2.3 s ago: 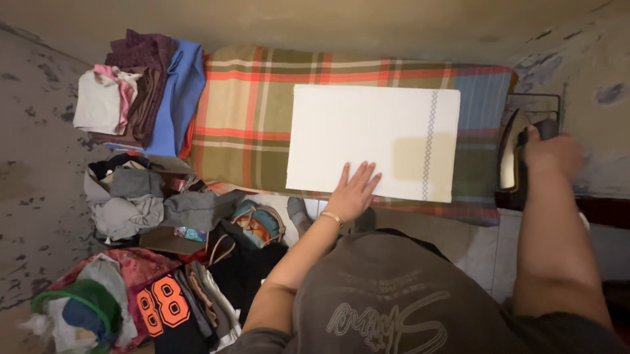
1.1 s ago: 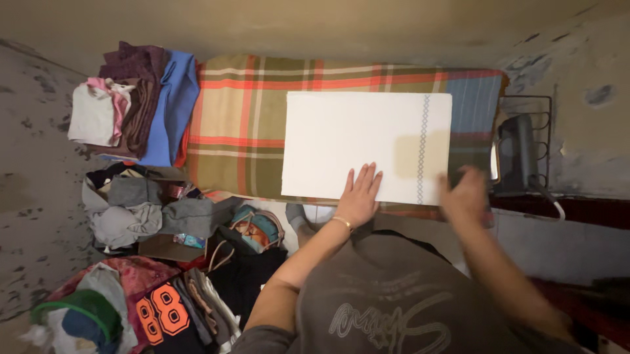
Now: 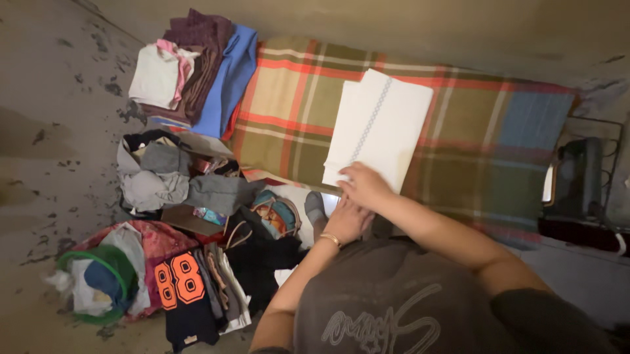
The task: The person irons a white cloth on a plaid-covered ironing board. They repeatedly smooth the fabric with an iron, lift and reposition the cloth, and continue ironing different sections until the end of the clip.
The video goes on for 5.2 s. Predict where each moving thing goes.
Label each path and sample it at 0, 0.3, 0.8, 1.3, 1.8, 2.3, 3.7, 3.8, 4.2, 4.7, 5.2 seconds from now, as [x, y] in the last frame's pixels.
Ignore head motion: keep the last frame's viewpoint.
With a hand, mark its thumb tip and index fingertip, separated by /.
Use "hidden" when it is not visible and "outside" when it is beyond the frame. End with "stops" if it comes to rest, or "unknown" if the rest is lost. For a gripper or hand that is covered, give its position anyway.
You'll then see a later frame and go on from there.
white cloth with blue stitched trim: [378, 133] [380, 138] [374, 140] [369, 143] [370, 142] [369, 142] [437, 143] [439, 146] [439, 144] [452, 155] [452, 155]
left hand: [370, 217]/[371, 202] [339, 188]/[335, 174] [333, 180]/[341, 163] [326, 187]/[334, 172] [327, 192]/[331, 173] [391, 214]/[411, 189] [385, 199]/[400, 189] [383, 200]/[399, 190] [392, 200]/[395, 190] [419, 180]/[410, 151] [422, 183]/[411, 151]
right hand: [342, 184]/[343, 171] [384, 199]/[387, 179] [391, 202]/[391, 184] [392, 200]/[387, 180] [393, 197]/[387, 178] [409, 133]/[417, 125] [488, 161]/[501, 169] [487, 167]/[499, 173] [486, 166]/[499, 166] [424, 177]/[435, 152] [439, 161]/[458, 135]

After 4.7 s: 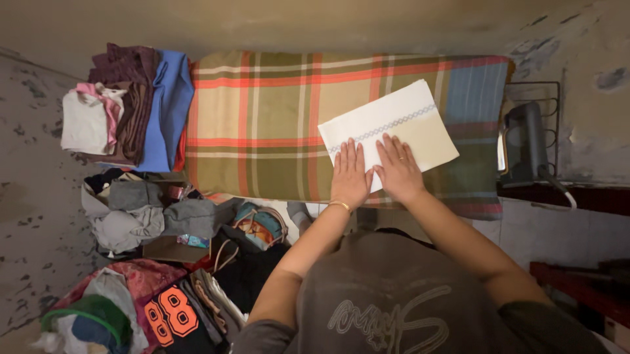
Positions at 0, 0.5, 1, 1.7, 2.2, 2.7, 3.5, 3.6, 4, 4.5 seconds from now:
dark-handled clothes iron: [523, 144] [523, 144] [523, 144] [523, 144] [519, 151] [527, 157] [358, 171] [355, 167] [355, 174] [368, 171]
left hand: [372, 171]/[357, 145] [375, 174]/[359, 145] [371, 167]/[347, 142] [346, 154]/[333, 132] [308, 152]/[297, 132] [276, 162]/[261, 143] [274, 168]/[262, 146] stops
right hand: [376, 167]/[381, 142] [387, 149]/[400, 121] [400, 127]/[409, 98] [517, 130]/[547, 119] [518, 124]/[537, 133] [534, 136]/[556, 146] [354, 165]/[375, 167] [349, 157]/[369, 160] [348, 165]/[371, 170] [362, 162]/[384, 170]

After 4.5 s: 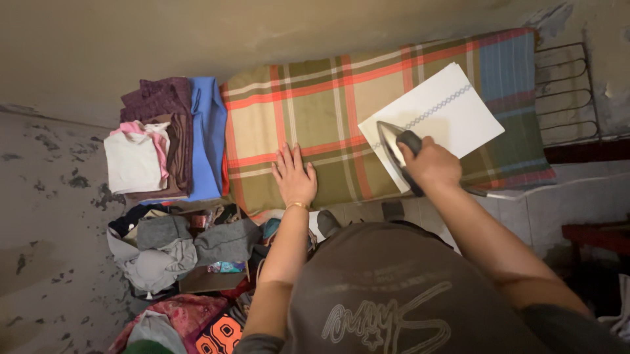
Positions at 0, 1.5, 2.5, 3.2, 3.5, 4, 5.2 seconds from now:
white cloth with blue stitched trim: [431, 126] [431, 126] [431, 126] [511, 125] [438, 124] [398, 124] [401, 143]
dark-handled clothes iron: [405, 153] [476, 93] [577, 100] [603, 104] [611, 108] [553, 97] [416, 131]
left hand: [309, 164]/[295, 144] [382, 144]/[367, 120] [407, 169]/[417, 147] [491, 125]/[505, 109] [370, 102]/[365, 99] [346, 147]/[324, 137] [333, 164]/[321, 143]
right hand: [401, 144]/[423, 150] [468, 83]/[491, 91] [565, 86]/[587, 100] [596, 86]/[613, 98] [602, 93]/[620, 113] [540, 90]/[565, 96] [404, 124]/[429, 120]

